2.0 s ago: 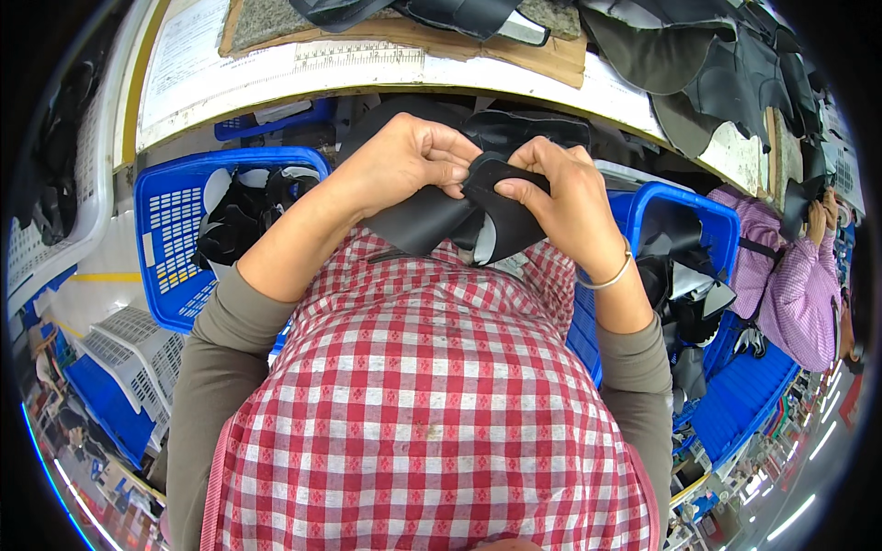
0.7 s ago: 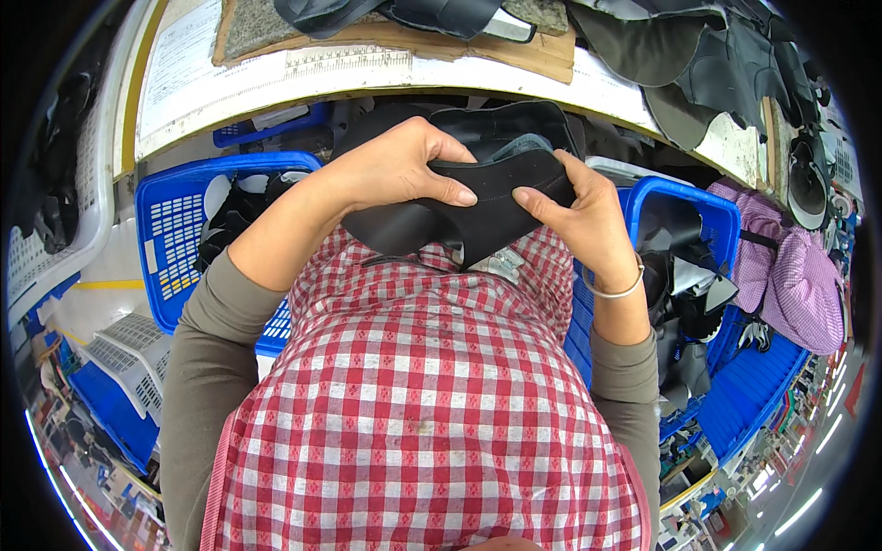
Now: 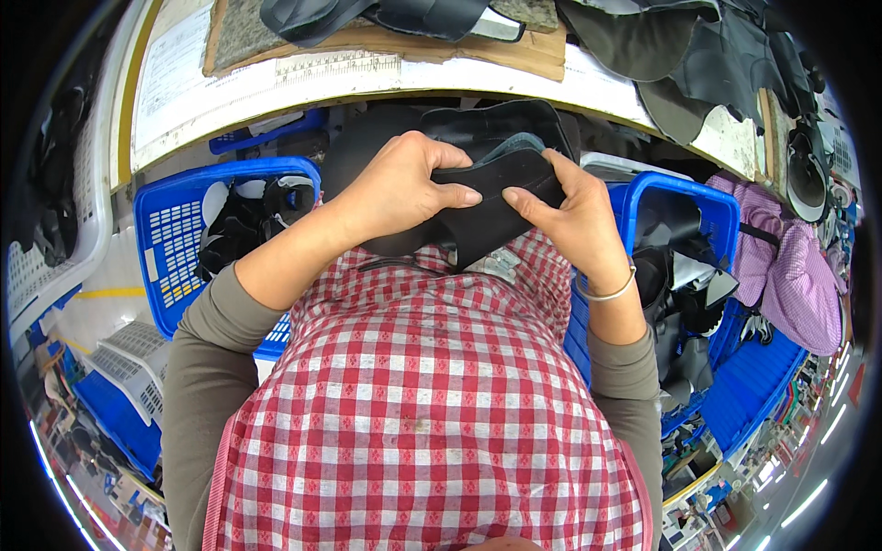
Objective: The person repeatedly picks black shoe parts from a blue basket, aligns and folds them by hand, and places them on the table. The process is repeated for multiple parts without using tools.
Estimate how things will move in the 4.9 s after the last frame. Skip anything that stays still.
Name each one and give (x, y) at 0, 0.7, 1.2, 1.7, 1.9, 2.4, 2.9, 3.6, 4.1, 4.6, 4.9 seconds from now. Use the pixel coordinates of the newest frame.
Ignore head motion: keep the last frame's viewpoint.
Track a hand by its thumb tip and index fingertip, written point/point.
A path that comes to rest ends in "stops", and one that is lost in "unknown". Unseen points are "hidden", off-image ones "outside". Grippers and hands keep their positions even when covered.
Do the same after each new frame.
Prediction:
black leather shoe upper: (466, 186) (468, 182) (469, 183) (454, 178) (141, 76) hidden hidden hidden hidden hidden hidden
black leather shoe upper: (386, 17) (386, 17) (386, 17) (386, 17) (386, 17) outside outside outside outside (478, 34) (488, 56)
left hand: (472, 201)/(473, 179) (477, 199)/(498, 158) (465, 187)/(465, 168) (441, 193)/(437, 167) unknown
right hand: (505, 194)/(523, 158) (525, 183)/(551, 153) (536, 185)/(553, 192) (534, 198)/(547, 178) (621, 158)/(627, 140) (472, 34)/(495, 3) (520, 14)/(538, 22) outside outside (530, 132)/(525, 111) (530, 148)/(530, 129)

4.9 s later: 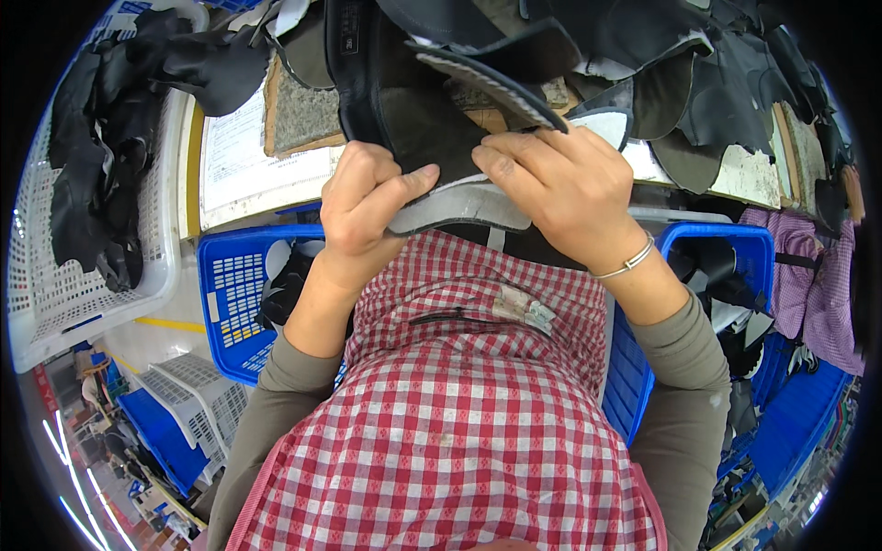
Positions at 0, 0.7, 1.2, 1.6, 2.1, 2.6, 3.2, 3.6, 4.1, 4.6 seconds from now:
black leather shoe upper: (455, 110) (419, 82) (419, 64) outside (499, 47) (479, 70) (463, 66) (482, 62) (481, 87) (456, 42)
left hand: (421, 200)/(433, 170) (385, 179)/(411, 149) (376, 150)/(404, 109) (523, 416)/(583, 376) (529, 147)/(570, 129) (486, 190)/(532, 162) (479, 195)/(510, 187) (502, 198)/(528, 184) (499, 207)/(540, 187) (464, 162)/(484, 151)
right hand: (503, 168)/(495, 154) (487, 171)/(495, 165) (475, 147)/(477, 148) (578, 32)/(544, 28) (574, 102)/(556, 103) (554, 113)/(538, 111) (540, 121)/(512, 112) (566, 111)/(539, 106) (557, 131)/(539, 131) (559, 69)/(526, 67)

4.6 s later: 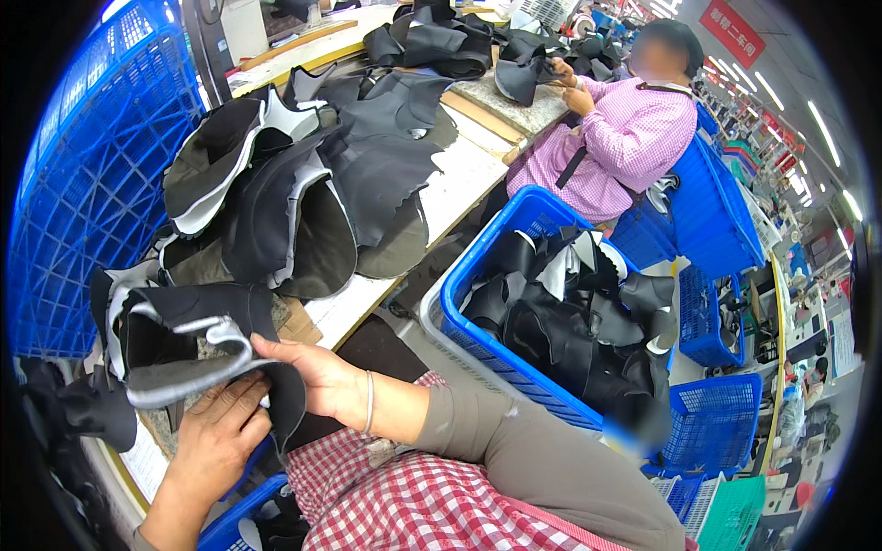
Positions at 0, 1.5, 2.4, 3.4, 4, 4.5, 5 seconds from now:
black leather shoe upper: (204, 351) (198, 341) (233, 327) (245, 384) (256, 387) (257, 393) (263, 391)
left hand: (255, 428)/(256, 415) (282, 392)/(272, 342) (322, 445)/(336, 418) (205, 397)/(215, 383) (250, 413)/(245, 397) (238, 418)/(231, 404) (239, 411)/(247, 392)
right hand: (254, 324)/(242, 338) (261, 324)/(243, 329) (279, 262)/(261, 287) (228, 390)/(242, 395) (254, 376)/(265, 381) (265, 374)/(271, 377) (271, 381)/(274, 380)

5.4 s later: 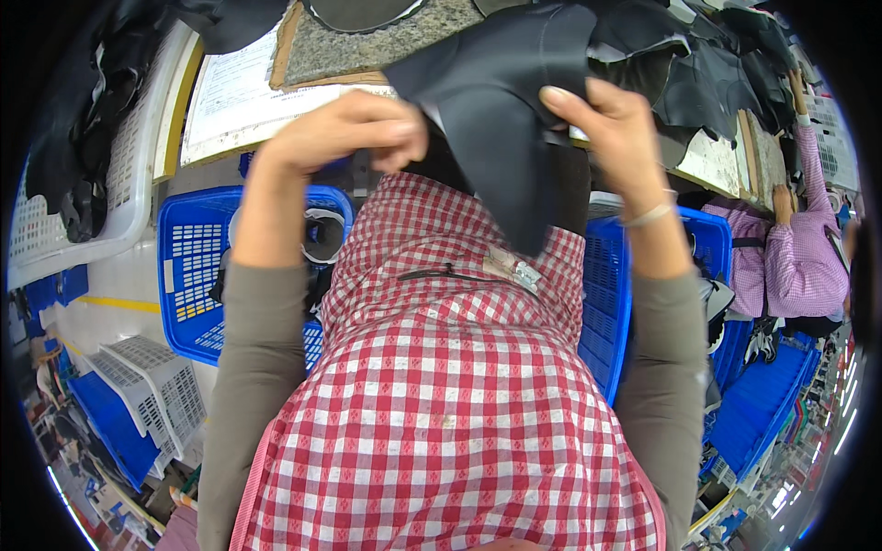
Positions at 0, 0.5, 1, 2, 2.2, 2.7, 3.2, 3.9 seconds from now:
black leather shoe upper: (503, 110) (513, 187) (503, 186) (515, 199) (514, 198) (509, 195) (506, 197) (477, 224)
left hand: (405, 105)/(404, 121) (445, 198)/(462, 201) (439, 214)/(432, 176) (504, 220)/(513, 213) (502, 215)/(513, 208) (496, 219)/(514, 208) (505, 216)/(511, 213) (468, 149)/(456, 168)
right hand: (536, 98)/(542, 110) (542, 235)/(527, 219) (531, 236)/(519, 221) (525, 228)/(540, 226) (524, 227)/(538, 223) (518, 226)/(532, 224) (517, 229)/(525, 222) (501, 242)/(525, 239)

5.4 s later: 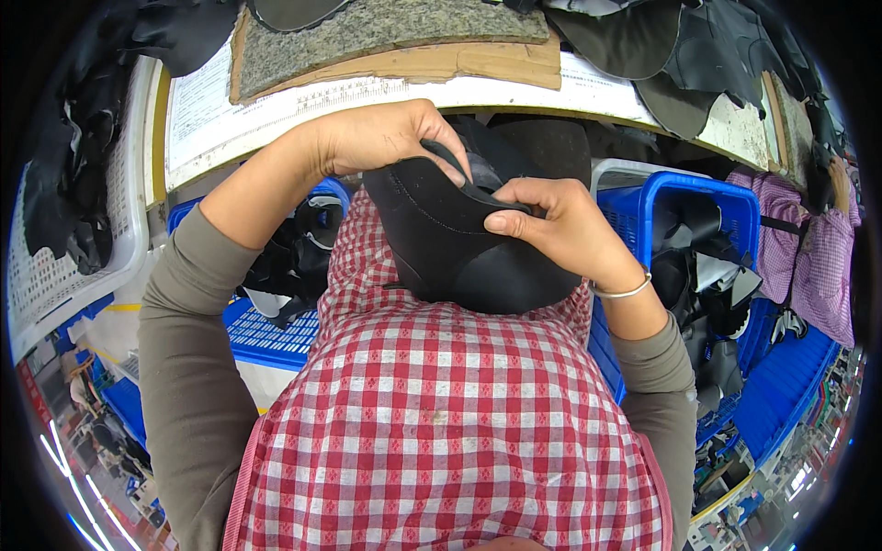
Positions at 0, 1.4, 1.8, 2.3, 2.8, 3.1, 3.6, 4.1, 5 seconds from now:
black leather shoe upper: (466, 220) (480, 187) (492, 200) (480, 194) (477, 195) (474, 208) (377, 261) (478, 164) (445, 151)
left hand: (455, 190)/(468, 187) (460, 203)/(467, 160) (460, 215)/(460, 185) (458, 203)/(449, 173) (476, 189)/(474, 171) (450, 169)/(439, 167) (406, 114)/(428, 123) (443, 260)/(458, 175) (419, 171)/(429, 154)
right hand: (483, 226)/(490, 210) (516, 224)/(532, 221) (514, 233)/(538, 216) (489, 220)/(514, 203) (490, 212)/(512, 205) (498, 223)/(524, 222) (486, 205)/(472, 146) (553, 176)/(557, 165) (557, 223)/(554, 206)

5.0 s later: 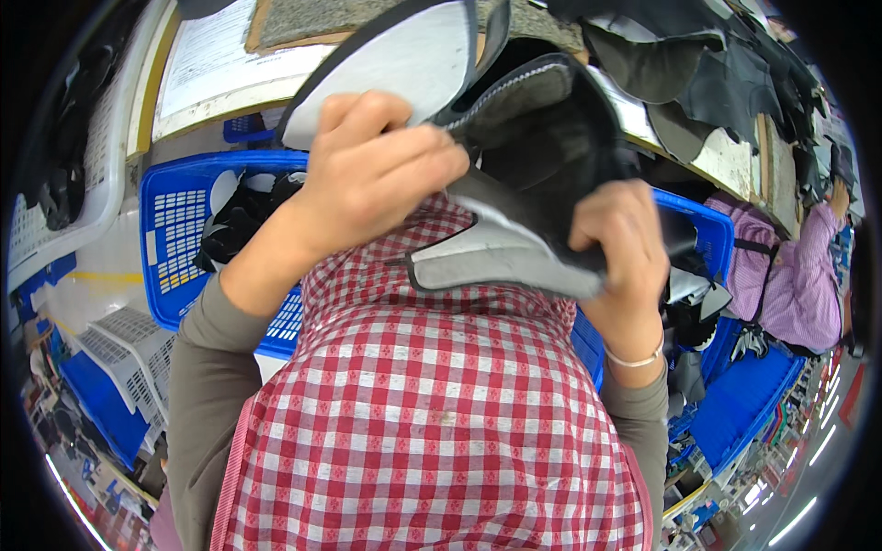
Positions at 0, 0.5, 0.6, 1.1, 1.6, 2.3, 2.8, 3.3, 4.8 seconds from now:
black leather shoe upper: (475, 152) (487, 183) (496, 188) (521, 172) (492, 172) (475, 193) (471, 191) (478, 201) (486, 201)
left hand: (440, 168)/(458, 153) (439, 244)/(461, 228) (451, 259)/(483, 237) (517, 214)/(539, 195) (469, 135)/(478, 127) (495, 182)/(505, 159) (494, 190)/(496, 176) (481, 188)/(499, 178) (495, 215)/(501, 200)
right hand: (574, 243)/(581, 229) (547, 239)/(557, 219) (543, 238)/(558, 222) (532, 219)/(544, 219) (481, 174)/(484, 158) (508, 215)/(508, 195) (520, 209)/(531, 186) (515, 202)/(528, 175) (531, 207)/(544, 177)

